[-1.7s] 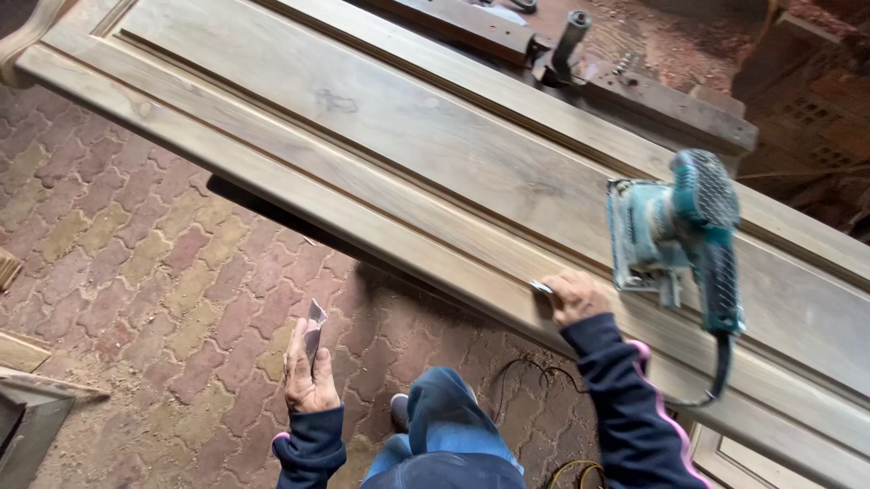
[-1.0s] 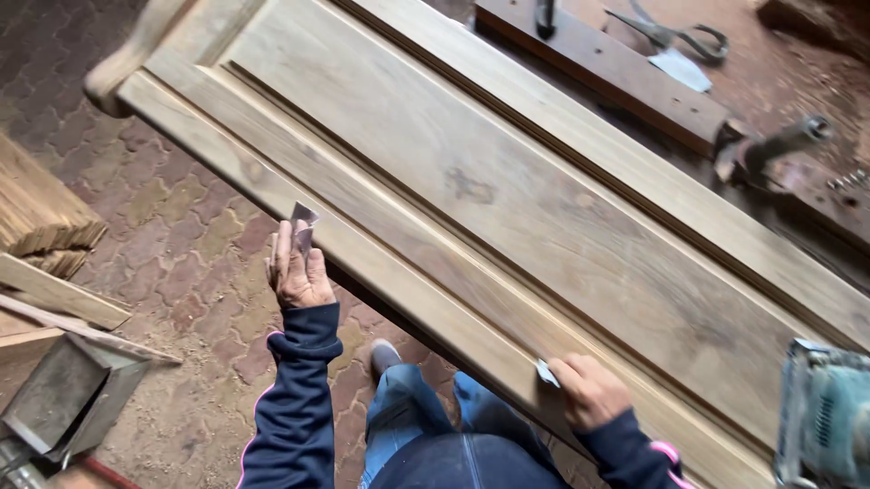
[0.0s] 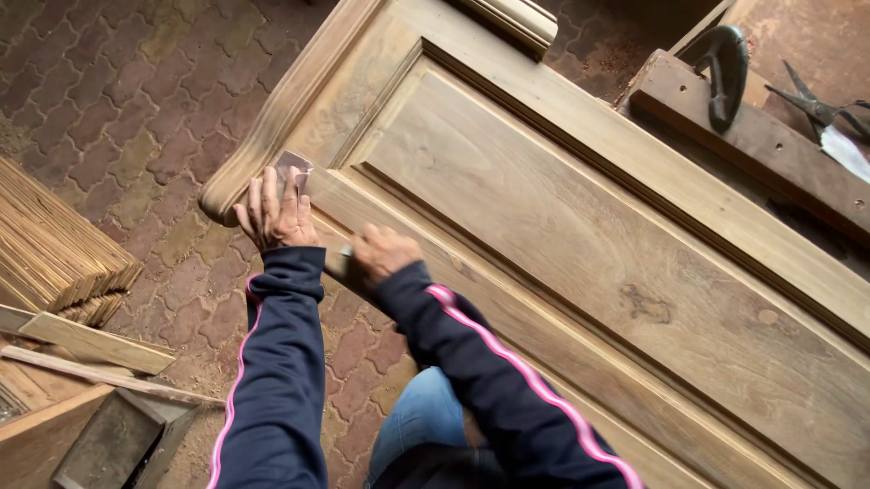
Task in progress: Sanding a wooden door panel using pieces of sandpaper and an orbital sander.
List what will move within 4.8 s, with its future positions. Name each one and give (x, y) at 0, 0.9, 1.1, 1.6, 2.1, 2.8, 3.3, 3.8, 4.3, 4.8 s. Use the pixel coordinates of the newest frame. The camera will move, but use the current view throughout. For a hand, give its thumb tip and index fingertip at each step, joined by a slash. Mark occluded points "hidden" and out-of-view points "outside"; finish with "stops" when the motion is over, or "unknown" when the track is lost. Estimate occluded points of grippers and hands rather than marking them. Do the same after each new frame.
small maroon sandpaper piece: (294, 173) (273, 214) (264, 206) (306, 161) (304, 161) (308, 160) (307, 161) (308, 160) (305, 162) (400, 230)
folded grey-blue sandpaper sheet: (343, 258) (311, 214) (305, 206) (601, 354) (499, 281) (373, 191) (554, 305) (579, 327) (606, 349) (633, 373)
left hand: (306, 195)/(290, 167) (295, 231)/(275, 234) (285, 220)/(263, 209) (320, 188)/(307, 161) (315, 188)/(301, 163) (322, 188)/(307, 160) (320, 189)/(305, 161) (316, 188)/(304, 161) (316, 189)/(303, 163) (395, 257)/(399, 234)
right hand: (364, 257)/(361, 244) (314, 214)/(313, 202) (319, 216)/(311, 195) (612, 373)/(596, 351) (356, 176)/(352, 165) (389, 195)/(383, 181) (572, 315)/(560, 297) (358, 173)/(359, 165) (349, 172)/(353, 165) (638, 387)/(645, 370)

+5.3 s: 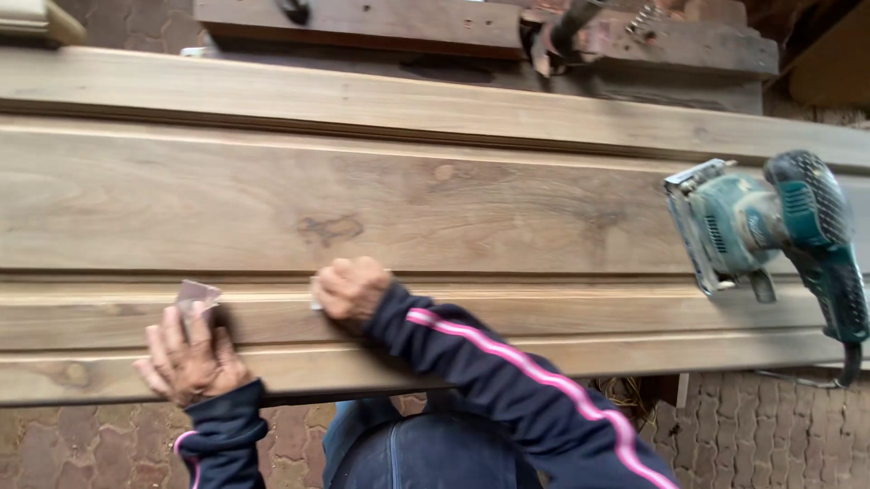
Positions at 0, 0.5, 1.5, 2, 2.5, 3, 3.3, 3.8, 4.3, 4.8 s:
small maroon sandpaper piece: (197, 300) (196, 312) (176, 312) (169, 319) (163, 311) (173, 310) (352, 333) (628, 363) (585, 354) (565, 337)
folded grey-blue sandpaper sheet: (317, 295) (515, 298) (526, 302) (275, 315) (516, 299) (598, 299) (601, 300) (589, 316) stops
teal orbital sander: (764, 228) (764, 228) (764, 228) (764, 228) (764, 228) (764, 228) (764, 228) (764, 228) (774, 249) outside
left hand: (226, 327)/(201, 312) (223, 336)/(199, 318) (208, 331)/(175, 315) (197, 336)/(166, 320) (195, 331)/(164, 315) (202, 343)/(180, 328) (347, 363)/(348, 342) (610, 398)/(629, 367) (575, 389)/(590, 362) (560, 371)/(569, 345)
right hand: (328, 291)/(321, 283) (533, 304)/(534, 294) (536, 303)/(522, 295) (296, 315)/(286, 308) (521, 304)/(517, 291) (619, 299)/(604, 292) (609, 309)/(616, 283) (765, 339)/(812, 298) (821, 302)/(811, 292) outside

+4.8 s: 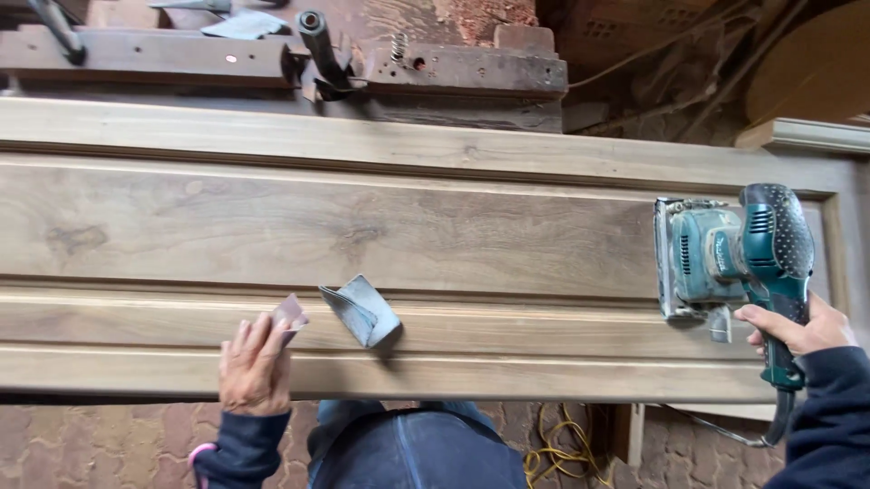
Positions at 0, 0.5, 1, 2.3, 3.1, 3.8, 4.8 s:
small maroon sandpaper piece: (288, 318) (296, 315) (191, 244) (197, 202) (193, 202) (475, 280) (287, 218)
folded grey-blue sandpaper sheet: (362, 311) (356, 308) (443, 239) (350, 236) (557, 273) (601, 338) (595, 292)
left hand: (283, 354)/(282, 324) (285, 347)/(281, 317) (180, 270)/(178, 241) (203, 235)/(192, 199) (204, 232)/(192, 205) (451, 297)/(484, 270) (279, 247)/(292, 211)
right hand: (747, 312)/(756, 306) (341, 347)/(357, 290) (420, 255)/(420, 224) (313, 256)/(325, 217) (519, 276)/(525, 257) (571, 333)/(590, 314) (565, 287)/(584, 273)

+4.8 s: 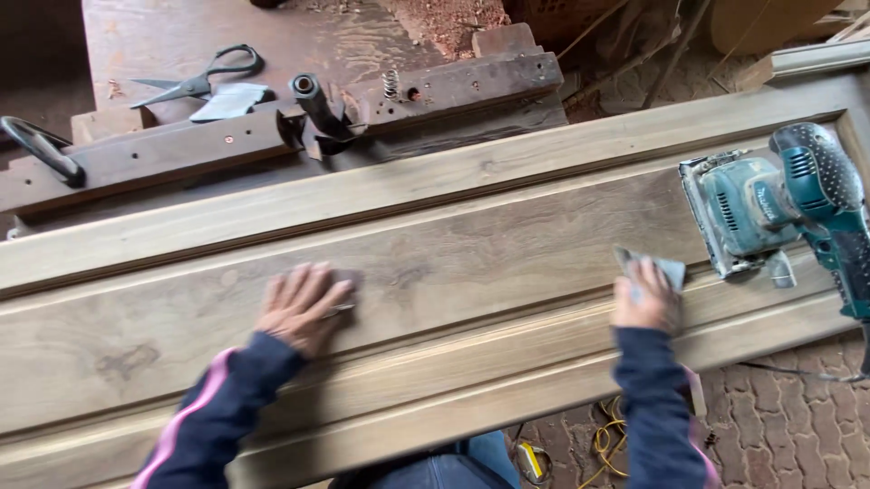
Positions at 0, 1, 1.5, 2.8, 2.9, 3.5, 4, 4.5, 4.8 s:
small maroon sandpaper piece: (340, 291) (277, 294) hidden (263, 304) (265, 298) (257, 300) stops
folded grey-blue sandpaper sheet: (650, 273) (441, 242) (536, 238) (573, 275) (492, 306) (517, 285) (491, 257) (351, 274) (574, 213)
left hand: (339, 321)/(344, 282) (260, 300)/(264, 270) (275, 269)/(280, 241) (266, 330)/(264, 298) (266, 329)/(266, 296) (257, 331)/(261, 299) stops
right hand: (625, 279)/(638, 260) (431, 266)/(430, 235) (525, 252)/(535, 228) (561, 280)/(571, 264) (517, 301)/(516, 277) (512, 302)/(507, 277) (488, 275)/(480, 259) (350, 307)/(333, 262) (548, 222)/(561, 201)

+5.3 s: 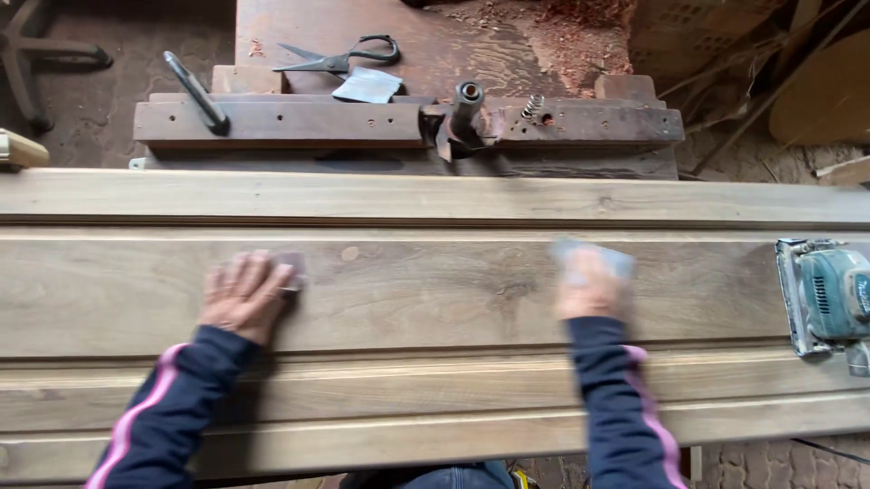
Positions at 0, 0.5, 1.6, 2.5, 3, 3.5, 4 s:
small maroon sandpaper piece: (284, 270) (200, 269) (196, 266) (196, 259) (196, 254) (195, 256) (246, 253)
folded grey-blue sandpaper sheet: (593, 264) (319, 274) (479, 269) (533, 315) (529, 329) (564, 303) (439, 267)
left hand: (282, 301)/(284, 268) (209, 300)/(204, 266) (208, 296)/(201, 262) (205, 292)/(198, 257) (205, 286)/(198, 256) (205, 289)/(199, 255) (244, 284)/(243, 262)
right hand: (568, 280)/(576, 253) (324, 298)/(312, 259) (456, 289)/(461, 258) (513, 327)/(521, 309) (517, 344)/(518, 324) (544, 305)/(567, 286) (425, 300)/(421, 260)

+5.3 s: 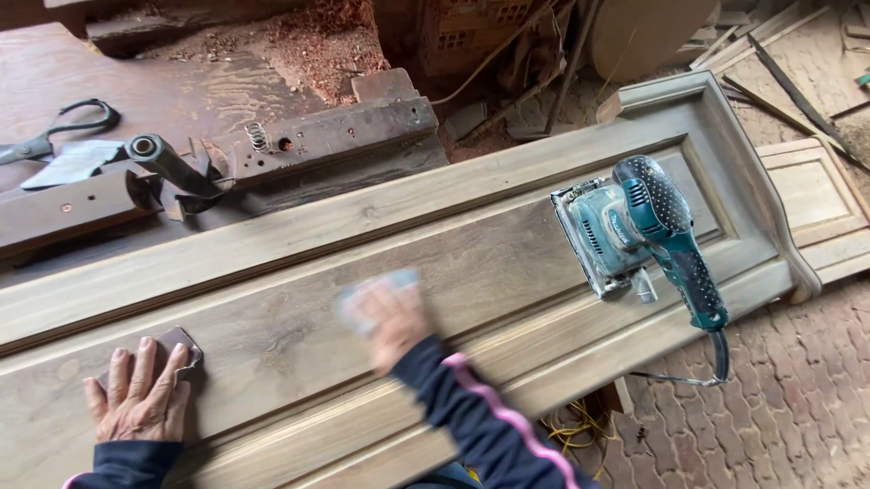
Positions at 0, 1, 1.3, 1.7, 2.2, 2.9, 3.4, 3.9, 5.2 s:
small maroon sandpaper piece: (173, 353) (174, 349) (175, 352) (169, 355) (159, 364) outside outside outside outside
folded grey-blue sandpaper sheet: (378, 297) (539, 281) (395, 345) (480, 278) (539, 244) (366, 320) outside outside (167, 442)
left hand: (186, 387)/(178, 348) (190, 384)/(179, 347) (187, 387)/(177, 348) (185, 387)/(177, 351) (176, 397)/(163, 360) outside outside outside outside
right hand: (367, 332)/(355, 302) (529, 293)/(544, 268) (387, 379)/(373, 337) (455, 296)/(460, 269) (508, 249)/(514, 237) (336, 326)/(343, 315) outside outside (158, 462)/(153, 438)

